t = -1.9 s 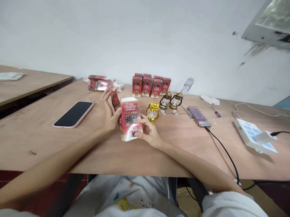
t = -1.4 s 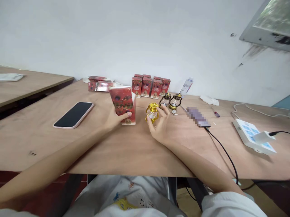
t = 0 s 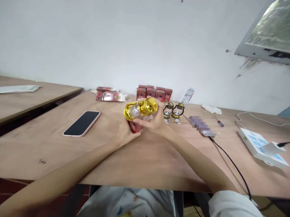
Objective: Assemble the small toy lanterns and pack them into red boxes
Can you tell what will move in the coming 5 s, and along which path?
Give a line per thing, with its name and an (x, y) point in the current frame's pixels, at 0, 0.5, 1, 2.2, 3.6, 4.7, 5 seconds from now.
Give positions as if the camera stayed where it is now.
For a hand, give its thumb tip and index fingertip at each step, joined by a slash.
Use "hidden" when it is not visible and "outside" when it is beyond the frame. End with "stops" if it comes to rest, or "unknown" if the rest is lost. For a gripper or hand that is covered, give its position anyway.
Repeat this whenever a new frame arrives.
red printed carton: (135, 126) (138, 122) (136, 123) (140, 127) (143, 130) (145, 134) (145, 133)
shiny gold toy lantern: (141, 108) (150, 104) (151, 105) (144, 113) (145, 117) (146, 129) hidden
left hand: (141, 130)/(136, 118) (141, 130)/(134, 116) (142, 131)/(137, 117) (142, 134)/(135, 113) (145, 133)/(140, 123) (143, 140)/(144, 126) (144, 140)/(145, 124)
right hand: (133, 123)/(141, 99) (143, 110)/(153, 94) (145, 110)/(154, 90) (142, 115)/(145, 102) (144, 121)/(142, 110) (155, 119)/(144, 115) (145, 127)/(140, 101)

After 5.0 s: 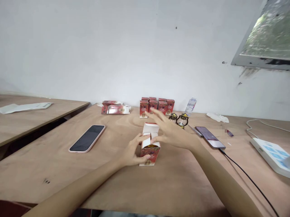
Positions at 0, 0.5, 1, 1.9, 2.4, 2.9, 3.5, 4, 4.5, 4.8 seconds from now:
red printed carton: (150, 151) (147, 152) (145, 150) (170, 106) (170, 111) stops
dark bronze toy lantern: (173, 119) (173, 119) (173, 119) (173, 119) (163, 125) (141, 135) (141, 136) (139, 139) stops
small white battery cover: hidden hidden hidden (170, 132) (170, 132) (170, 132) (170, 132) (161, 139) (149, 149) (149, 149)
left hand: (148, 155)/(149, 138) (148, 153)/(139, 127) (150, 157)/(145, 128) (150, 158)/(152, 143) (150, 157)/(152, 143) (151, 152)/(148, 131) (147, 142)/(142, 134) (144, 140)/(142, 131) (142, 139)/(141, 131) (141, 140)/(142, 132)
right hand: (149, 141)/(143, 115) (149, 141)/(140, 130) (147, 151)/(140, 129) (175, 107)/(174, 99) (166, 113)/(170, 113) (154, 112)/(153, 120) (168, 135)/(168, 127) (153, 149)/(151, 140) (157, 150)/(149, 143) (158, 148)/(151, 144)

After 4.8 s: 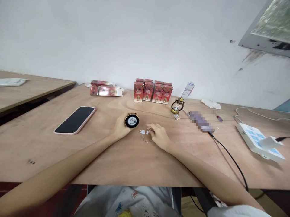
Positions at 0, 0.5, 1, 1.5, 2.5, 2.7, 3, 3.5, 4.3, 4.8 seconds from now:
dark bronze toy lantern: (131, 121) (134, 122) (134, 123) (135, 123) (139, 127) (139, 127) (136, 122) (135, 121) (129, 118) (131, 118)
left hand: (135, 123)/(135, 115) (133, 124)/(136, 117) (134, 125)/(137, 117) (135, 125)/(138, 117) (137, 131)/(144, 120) (137, 130)/(144, 121) (137, 126)/(138, 116) (135, 124)/(136, 115) (128, 117)/(136, 114) (127, 121)/(135, 112)
right hand: (151, 131)/(145, 127) (149, 131)/(145, 128) (147, 131)/(145, 132) (147, 130)/(145, 132) (145, 133)/(144, 136) (145, 134)/(142, 135) (148, 127)/(146, 129) (144, 133)/(144, 135) (143, 135)/(145, 133) (145, 133)/(144, 131)

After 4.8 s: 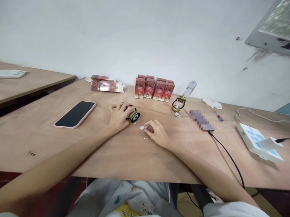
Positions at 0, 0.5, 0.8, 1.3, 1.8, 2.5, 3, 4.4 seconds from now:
dark bronze toy lantern: (131, 115) (140, 121) (142, 123) (135, 114) (130, 109) (136, 116) (136, 116) (135, 113)
left hand: (127, 117)/(135, 108) (136, 124)/(144, 114) (139, 126)/(146, 116) (136, 118)/(136, 108) (132, 114)/(129, 106) (134, 120)/(138, 111) (135, 119)/(137, 111) (136, 117)/(135, 110)
right hand: (145, 130)/(144, 128) (149, 128)/(148, 131) (147, 127)/(145, 129) (146, 125)/(145, 127) (136, 123)/(134, 120) (141, 118)/(140, 123) (140, 120)/(136, 119) (144, 129)/(143, 128)

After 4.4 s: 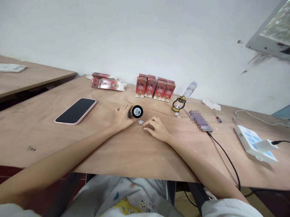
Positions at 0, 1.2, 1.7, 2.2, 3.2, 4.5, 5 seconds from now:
dark bronze toy lantern: (135, 112) (141, 120) (142, 120) (138, 114) stops
small white battery cover: (141, 122) (141, 122) (141, 122) (141, 122) (144, 123) (150, 121) (148, 121)
left hand: (137, 116)/(135, 108) (139, 124)/(144, 114) (145, 124)/(145, 114) (138, 118)/(137, 110) stops
right hand: (144, 128)/(143, 127) (148, 124)/(146, 126) (148, 125)/(144, 126) (142, 128)/(138, 119) (144, 126)/(141, 123) (148, 117)/(151, 120) (148, 118)/(148, 120)

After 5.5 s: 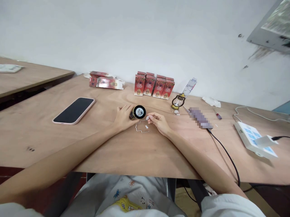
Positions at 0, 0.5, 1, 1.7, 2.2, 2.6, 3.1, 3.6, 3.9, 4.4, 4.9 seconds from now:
dark bronze toy lantern: (137, 113) (139, 115) (138, 115) (138, 115) (139, 115) (140, 119) (140, 119) stops
small white battery cover: (148, 118) (148, 119) (147, 120) (146, 120) (150, 114) (145, 119) (144, 122) stops
left hand: (138, 118)/(137, 109) (141, 120)/(138, 111) (142, 119)/(139, 112) (141, 119)/(139, 111) (142, 119)/(139, 111) (141, 122)/(144, 113) (141, 122)/(144, 114) (141, 122)/(144, 114) (141, 123)/(144, 114) stops
right hand: (149, 116)/(147, 116) (148, 118)/(148, 118) (147, 118)/(146, 118) (145, 118)/(146, 119) (153, 113)/(151, 113) (149, 117)/(145, 119) (147, 120)/(143, 122) (146, 120)/(145, 122) (144, 120)/(146, 117) (144, 124)/(145, 118) (144, 123)/(146, 120)

